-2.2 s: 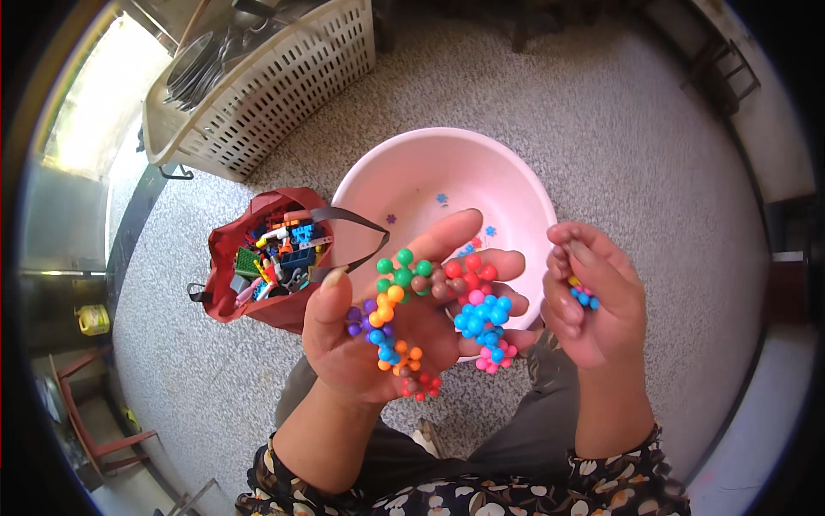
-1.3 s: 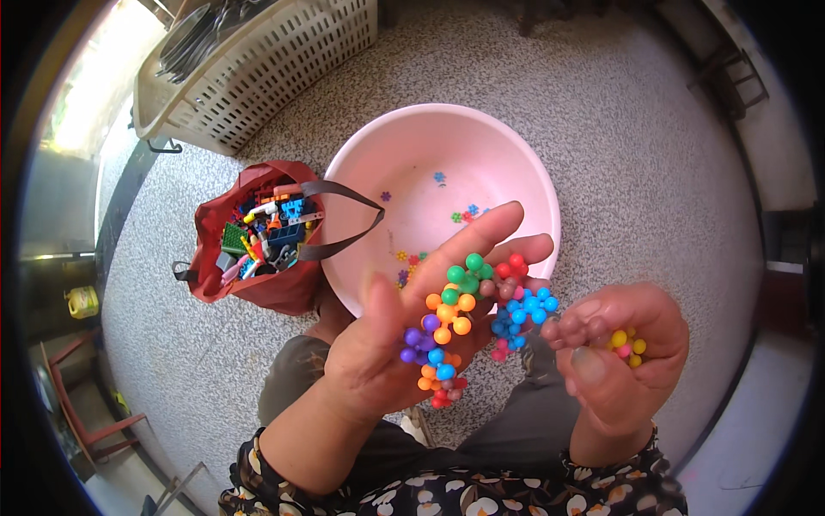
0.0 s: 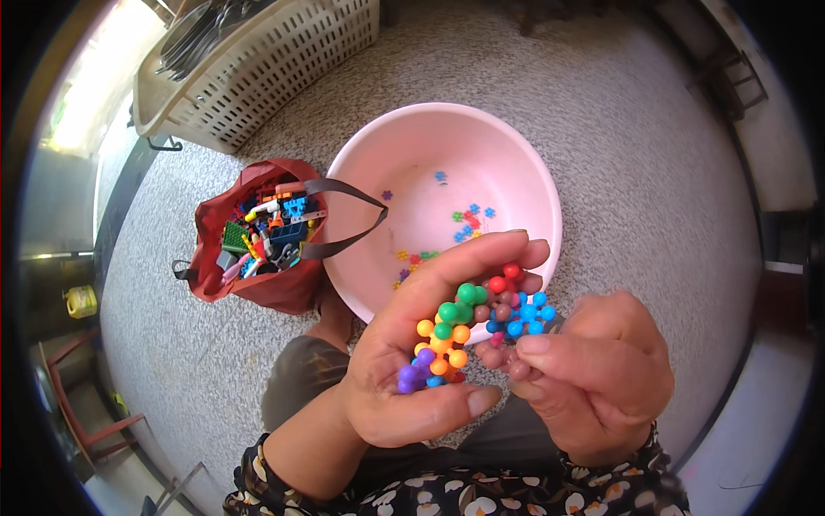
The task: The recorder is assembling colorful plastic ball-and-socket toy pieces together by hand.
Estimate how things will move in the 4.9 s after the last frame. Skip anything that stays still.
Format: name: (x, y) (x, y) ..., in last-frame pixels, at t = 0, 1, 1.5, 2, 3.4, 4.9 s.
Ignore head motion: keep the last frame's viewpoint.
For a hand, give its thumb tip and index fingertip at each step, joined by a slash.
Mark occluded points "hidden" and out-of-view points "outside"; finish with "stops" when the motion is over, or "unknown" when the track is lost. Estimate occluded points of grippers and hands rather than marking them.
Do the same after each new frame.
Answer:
multicolored ball-and-socket toy chain: (450, 325) (449, 316) (438, 311) (436, 313) (456, 310) (425, 283)
brown ball-and-socket toy piece: (505, 357) (485, 336) (472, 329) (467, 327) (483, 325) (466, 363)
pink ball-and-socket toy piece: hidden (554, 376) (545, 374) (539, 373) (565, 361) hidden
left hand: (494, 408)/(498, 230) (487, 385)/(501, 247) (388, 260)/(491, 216) (412, 274)/(481, 209) (424, 260)/(505, 225) (397, 244)/(482, 222)
right hand: (520, 368)/(528, 351) (496, 348)/(504, 318) (485, 345)/(496, 314) (479, 341)/(492, 312) (501, 333)/(505, 311) (492, 353)/(490, 343)

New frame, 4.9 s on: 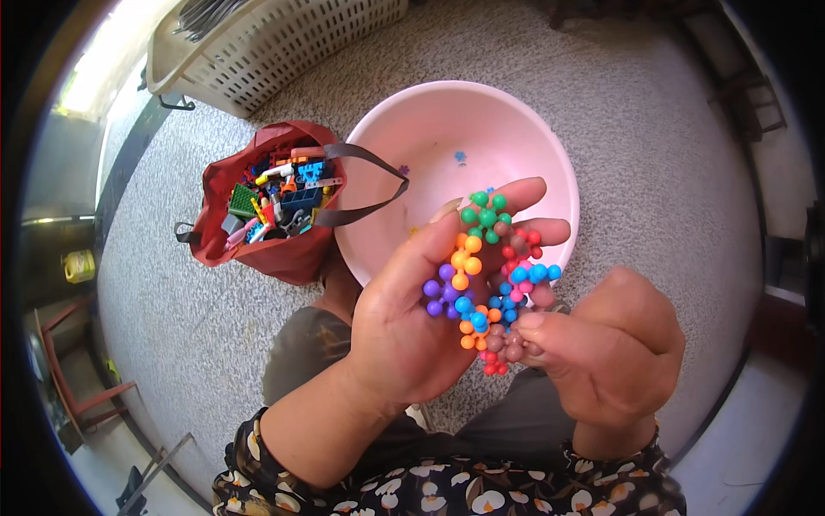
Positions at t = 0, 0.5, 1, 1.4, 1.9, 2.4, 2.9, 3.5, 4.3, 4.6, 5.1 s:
multicolored ball-and-socket toy chain: (472, 252) (473, 257) (469, 260) (534, 297) (545, 315) (553, 352) (614, 345) (555, 368) (545, 338) (568, 238) (547, 284)
brown ball-and-socket toy piece: (512, 343) (481, 339) (631, 278) (634, 252) hidden hidden hidden (612, 351) (591, 330) hidden hidden
pink ball-and-socket toy piece: hidden hidden (675, 308) (655, 309) (630, 301) (650, 316) (651, 293) (639, 338) (620, 326) (622, 311) (624, 285)
handful of yellow and blue toy pieces: hidden hidden (669, 297) (643, 298) (624, 291) (637, 297) (651, 302) (627, 339) (608, 326) (610, 310) (613, 284)
left hand: (450, 205)/(535, 195) (442, 201)/(525, 187) (499, 327)/(513, 200) (555, 389)/(566, 244) (558, 362)/(550, 216) (514, 288)/(511, 255) (515, 314)/(505, 236) (516, 422)/(542, 322) (536, 371)/(541, 297) (337, 175)/(420, 158) (426, 200)/(543, 258)
right hand: (537, 335)/(544, 322) (515, 337)/(516, 327) (646, 296)/(639, 266) (661, 260)/(635, 226) (608, 304)/(580, 261) (623, 363)/(601, 297) (633, 329)/(605, 284) (592, 396)/(574, 354) (561, 378)/(553, 344) (600, 254)/(567, 254) (592, 296)/(558, 297)

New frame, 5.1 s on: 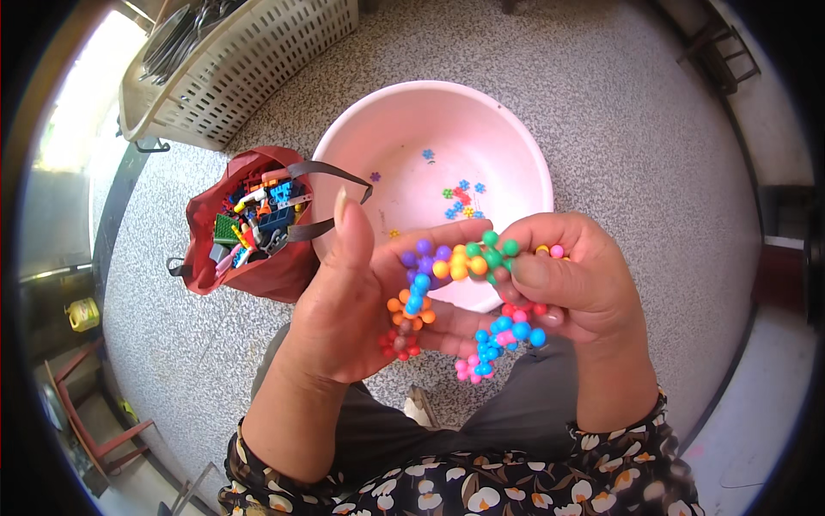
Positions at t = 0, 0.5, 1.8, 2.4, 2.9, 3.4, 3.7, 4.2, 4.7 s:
multicolored ball-and-socket toy chain: (473, 263) (459, 259) (470, 267) (469, 262) (457, 264) (475, 246) (472, 255) (475, 260) (473, 252)
brown ball-and-socket toy piece: hidden hidden (497, 350) (489, 333) (474, 326) (495, 304) (491, 316) stops
pink ball-and-socket toy piece: (557, 252) (566, 237) hidden hidden hidden hidden hidden hidden hidden
handful of yellow and blue toy pieces: (544, 252) (552, 233) hidden hidden hidden hidden hidden hidden hidden
left hand: (340, 205)/(477, 239) (379, 244)/(464, 237) (482, 384)/(470, 189) (487, 344)/(465, 206) (460, 323)/(444, 204) (449, 317)/(440, 235) (435, 322)/(447, 270) (433, 320)/(448, 283) (431, 312)/(447, 270)
right hand: (518, 267)/(491, 274) (531, 227)/(488, 243) (511, 360)/(525, 347) (503, 369)/(501, 339) (496, 357)/(485, 325) (505, 320)/(506, 288) (496, 313)/(511, 299) (507, 314)/(516, 303) (499, 313)/(511, 297)

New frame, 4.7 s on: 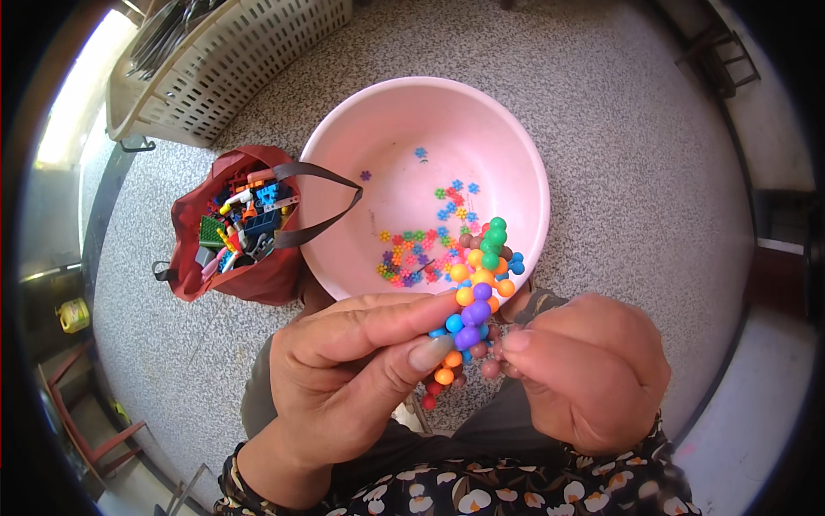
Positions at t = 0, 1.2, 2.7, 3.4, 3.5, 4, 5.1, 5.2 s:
multicolored ball-and-socket toy chain: (481, 284) (423, 204) (383, 182) (366, 159) (374, 164) (381, 173) (381, 207) (391, 206)
brown ball-and-socket toy piece: (496, 351) hidden (325, 239) (282, 235) (284, 243) (298, 242) (297, 265) (304, 266)
yellow ball-and-socket toy piece: hidden (516, 239) (575, 239) (557, 246) (550, 250) (555, 288) (557, 318) (557, 322)
handful of yellow and blue toy pieces: hidden (544, 290) hidden (576, 308) (577, 316) (610, 310) (615, 320) (618, 321)
left hand: (432, 349)/(451, 303) (386, 216)/(423, 191) (348, 313)/(404, 169) (339, 383)/(406, 158) (340, 402)/(410, 161) (389, 405)/(396, 174) (393, 414)/(393, 221) (402, 413)/(393, 225)
right hand: (506, 348)/(524, 339) (531, 239)/(520, 215) (599, 232)/(575, 201) (584, 234)/(539, 216) (577, 248)/(533, 227) (574, 302)/(550, 263) (577, 317)/(546, 293) (576, 318)/(548, 297)

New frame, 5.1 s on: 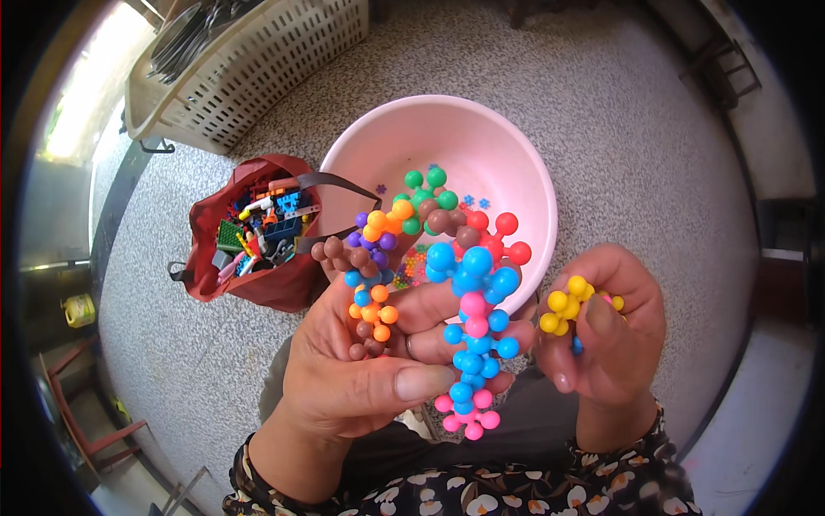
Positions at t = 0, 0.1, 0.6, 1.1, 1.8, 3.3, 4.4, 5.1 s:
multicolored ball-and-socket toy chain: (420, 209) (428, 209) (438, 225) (453, 213) (435, 204) (431, 213) (409, 220) (403, 220)
brown ball-and-socket toy piece: (344, 255) (349, 258) (361, 301) (402, 310) (411, 271) (408, 273) (385, 267) (381, 264)
yellow ball-and-socket toy piece: (566, 304) (566, 308) (570, 312) (574, 305) (540, 353) (450, 355) (417, 348) (410, 346)
pink ball-and-socket toy piece: (606, 299) (608, 301) hidden hidden (596, 353) hidden hidden hidden
handful of yellow and blue toy pieces: (615, 304) (618, 306) (618, 305) (617, 301) (606, 362) hidden hidden hidden
left hand: (430, 385)/(424, 224) (437, 385)/(423, 228) (459, 402)/(421, 228) (413, 441)/(421, 202) (380, 440)/(445, 202) (412, 387)/(427, 218) (420, 292)/(424, 214) (404, 277)/(417, 219)
right hand: (583, 303)/(556, 285) (582, 304)/(558, 288) (583, 310)/(566, 286) (589, 306)/(570, 284) (536, 376)/(546, 335) (484, 364)/(473, 346) (452, 359)/(445, 334) (446, 361)/(439, 332)

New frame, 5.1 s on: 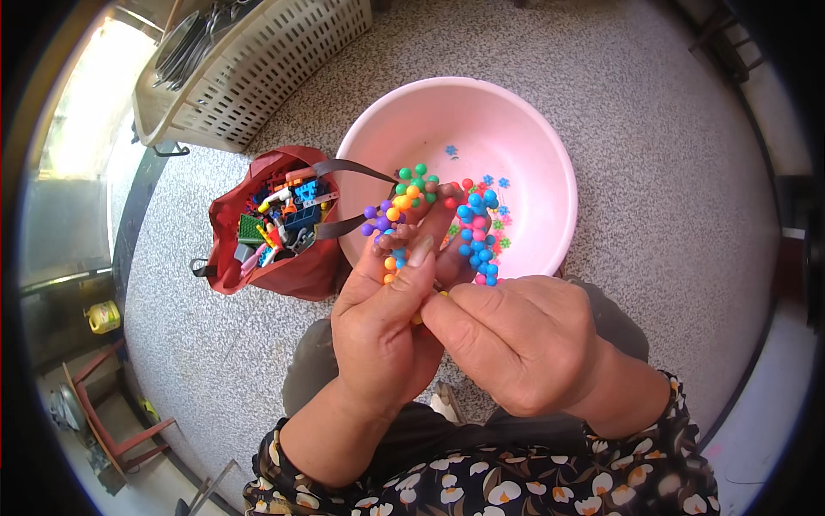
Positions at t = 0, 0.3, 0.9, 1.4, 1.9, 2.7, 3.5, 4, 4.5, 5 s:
multicolored ball-and-socket toy chain: (414, 193) (421, 188) (421, 182) (412, 186) (394, 193) (405, 204) (421, 196) (427, 197) (422, 196) (480, 216)
brown ball-and-socket toy piece: (394, 237) (397, 235) (388, 231) (362, 252) (331, 284) (372, 312) (398, 278) (391, 273) (376, 270) (431, 297)
yellow ball-and-socket toy piece: (424, 317) (421, 316) (419, 322) (403, 338) (392, 370) (425, 370) (433, 347) (432, 346) (416, 355) (454, 370)
pink ball-and-socket toy piece: hidden hidden (579, 293) (605, 227) (581, 257) (516, 310) (495, 296) (493, 294) (510, 303) (543, 318)
handful of yellow and blue toy pieces: hidden hidden (603, 299) (606, 259) (614, 253) hidden hidden hidden (599, 293) (609, 254)
left hand: (417, 248)/(429, 193) (416, 245)/(434, 187) (384, 267)/(445, 184) (401, 284)/(442, 183) (384, 337)/(428, 191) (410, 362)/(419, 203) (431, 332)/(440, 202) (426, 322)/(440, 219) (415, 329)/(446, 202) (442, 341)/(481, 225)
right hand: (462, 333)/(453, 301) (462, 331)/(450, 299) (541, 316)/(531, 245) (627, 192)/(582, 204) (610, 234)/(545, 225) (540, 314)/(529, 296) (527, 305)/(525, 274) (521, 310)/(519, 273) (539, 311)/(551, 238) (601, 282)/(540, 205)

